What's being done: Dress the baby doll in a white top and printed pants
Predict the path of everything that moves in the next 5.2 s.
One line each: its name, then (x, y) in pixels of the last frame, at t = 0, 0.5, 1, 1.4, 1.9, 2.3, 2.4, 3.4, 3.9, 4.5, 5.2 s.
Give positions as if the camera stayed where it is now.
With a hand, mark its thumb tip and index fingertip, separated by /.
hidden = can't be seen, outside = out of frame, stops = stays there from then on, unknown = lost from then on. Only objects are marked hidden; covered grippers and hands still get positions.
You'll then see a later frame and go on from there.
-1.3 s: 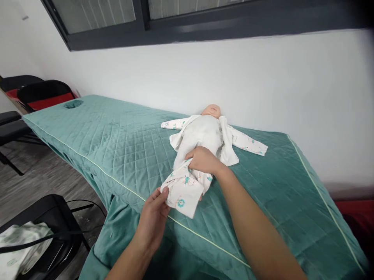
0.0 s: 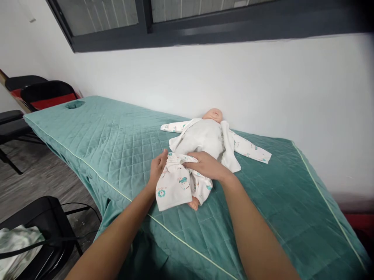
printed white baby pants: (182, 182) (185, 174) (188, 170) (193, 173) (192, 177) (190, 184) (190, 184) (192, 176) stops
white long-sleeved baby top: (213, 140) (213, 140) (213, 140) (213, 140) (213, 140) (213, 140) (213, 140) (213, 140) (206, 144) (203, 144) (207, 147)
left hand: (169, 149)/(166, 164) (176, 138)/(172, 150) (183, 134)/(178, 146) (183, 136)/(174, 147) (199, 148)/(198, 150) (194, 163)/(188, 156) (191, 157)/(188, 152) (182, 126)/(181, 128) (184, 138)/(186, 137) (174, 125)/(171, 127) (169, 133)/(167, 133)
right hand: (183, 163)/(184, 165) (185, 157)/(186, 161) (188, 152)/(188, 153) (217, 139)/(217, 144) (210, 140)/(210, 144) (207, 142)/(207, 145) (205, 144)/(206, 147) (238, 137)/(238, 140) (226, 146)/(230, 151) (232, 148)/(236, 151) (251, 158)/(256, 156)

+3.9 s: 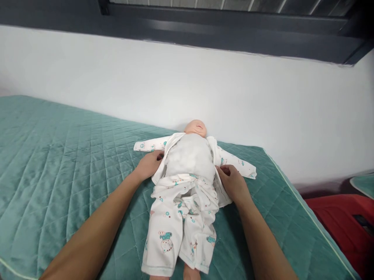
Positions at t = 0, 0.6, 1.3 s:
left hand: (166, 159)/(167, 157) (152, 146)/(148, 146) (145, 154)/(142, 152)
right hand: (216, 166)/(219, 170) (221, 167)/(224, 168) (239, 175)/(242, 171)

